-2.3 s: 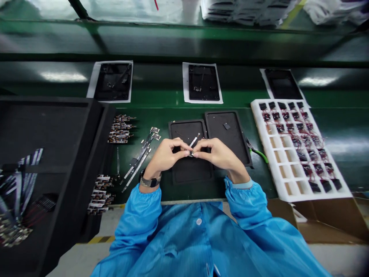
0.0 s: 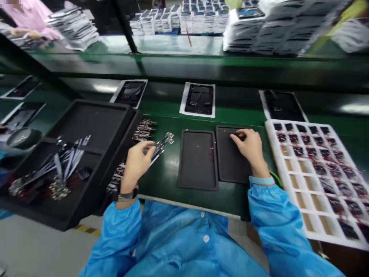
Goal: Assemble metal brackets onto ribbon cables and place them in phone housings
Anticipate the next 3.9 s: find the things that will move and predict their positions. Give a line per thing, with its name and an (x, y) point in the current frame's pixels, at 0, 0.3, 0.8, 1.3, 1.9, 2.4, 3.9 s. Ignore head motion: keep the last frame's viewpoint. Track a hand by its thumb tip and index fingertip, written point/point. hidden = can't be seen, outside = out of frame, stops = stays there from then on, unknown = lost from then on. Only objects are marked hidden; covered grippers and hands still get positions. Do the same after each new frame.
ribbon cable with small circuit board: (163, 144) (163, 144) (169, 139) (147, 126) (195, 134) (203, 140) (206, 146)
small metal bracket: (233, 136) (226, 133) (224, 133) (228, 135) (213, 143) (203, 144) (203, 148)
left hand: (155, 147)/(155, 144) (157, 151)/(156, 143) (170, 136)/(168, 133) (148, 120)/(144, 115) (193, 138)/(186, 133) (200, 142)/(193, 141) (202, 147)/(195, 147)
right hand: (232, 136)/(234, 135) (226, 133)/(227, 134) (229, 131)/(230, 129) (226, 136)/(225, 137) (211, 145)/(211, 146) (204, 147)/(202, 148) (202, 151)/(203, 153)

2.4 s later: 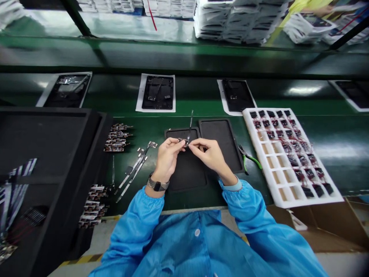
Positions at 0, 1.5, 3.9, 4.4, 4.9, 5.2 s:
ribbon cable with small circuit board: (189, 138) (193, 144) (164, 130) (166, 131) (170, 136) (175, 147)
small metal bracket: (190, 145) (191, 151) hidden hidden hidden (177, 151)
left hand: (185, 142)/(178, 141) (189, 148)/(181, 147) (158, 130)/(158, 127) (162, 131)/(164, 128) (167, 137)/(169, 130) (177, 146)/(178, 142)

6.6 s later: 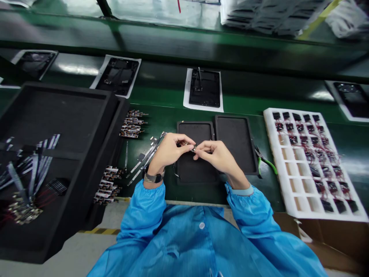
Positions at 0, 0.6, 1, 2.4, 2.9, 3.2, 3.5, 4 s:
ribbon cable with small circuit board: (194, 148) (193, 149) (193, 151) (345, 89) (329, 97) stops
left hand: (194, 146)/(195, 145) (195, 148)/(196, 146) (195, 150)/(196, 147) outside (356, 113)/(347, 113) outside/(359, 114) unknown

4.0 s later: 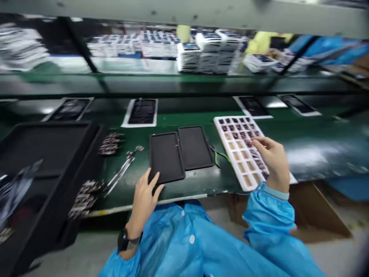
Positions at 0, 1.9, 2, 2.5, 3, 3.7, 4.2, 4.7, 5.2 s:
black speaker with red wires: hidden (243, 140) (237, 142) (195, 144) (199, 146) (194, 139) (191, 138) (188, 133) (188, 133)
left hand: (160, 184)/(158, 173) (156, 186)/(157, 178) (156, 185)/(157, 178) (152, 180)/(153, 171) (195, 149)/(203, 142) (190, 144)/(200, 131) (194, 146)/(194, 143) (193, 138)/(191, 134) (188, 136)/(191, 131)
right hand: (253, 142)/(252, 141) (243, 136)/(248, 140) (239, 137)/(243, 141) (189, 134)/(190, 135) (218, 133)/(220, 137) (238, 129)/(238, 133) (239, 131)/(238, 134) (225, 136)/(229, 138) (238, 127)/(238, 131)

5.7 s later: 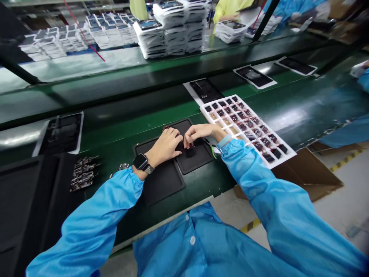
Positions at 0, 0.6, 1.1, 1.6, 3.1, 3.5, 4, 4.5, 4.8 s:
black speaker with red wires: (178, 142) (171, 131) hidden hidden hidden hidden hidden hidden hidden
black speaker with red wires: (190, 150) (188, 152) (183, 143) (175, 136) (176, 137) (176, 136) hidden hidden hidden
black speaker with red wires: (208, 109) (208, 109) (208, 109) (219, 112) (189, 147) (182, 145) (178, 143) stops
black speaker with red wires: (221, 113) (221, 113) (221, 113) (221, 113) (221, 113) (221, 113) (221, 113) (221, 113) (232, 111)
left hand: (181, 152)/(182, 141) (190, 156)/(184, 153) (182, 148)/(181, 144) (176, 141)/(173, 131) (176, 141)/(178, 131) (168, 146)/(176, 129) (177, 147)/(180, 135) (179, 149)/(182, 139) (179, 148)/(180, 142)
right hand: (189, 143)/(191, 145) (207, 126)/(207, 127) (212, 114)/(218, 117) (217, 106)/(217, 109) (186, 153)/(188, 144) (186, 149)/(181, 140) (206, 130)/(205, 128) (238, 114)/(239, 116) (226, 118)/(230, 120)

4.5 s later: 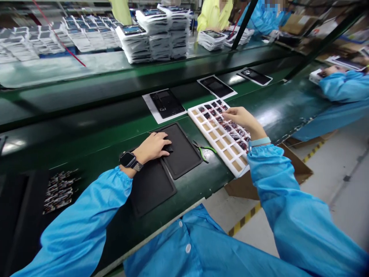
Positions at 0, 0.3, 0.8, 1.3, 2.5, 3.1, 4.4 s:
black speaker with red wires: (213, 113) (216, 114) (209, 116) (177, 138) (172, 134) hidden hidden
black speaker with red wires: (208, 107) (208, 107) (208, 107) (208, 107) (204, 108) (182, 142) (178, 136)
left hand: (168, 153)/(171, 143) (168, 152)/(169, 146) (166, 153)/(169, 136) (171, 152)/(168, 136) (171, 138)/(171, 129) (180, 155)/(181, 148) (177, 143)/(170, 140)
right hand: (222, 116)/(223, 118) (212, 120)/(216, 122) (213, 111)/(216, 115) (173, 136)/(174, 134) (202, 108)/(204, 111) (185, 145)/(188, 144) (180, 147)/(180, 144)

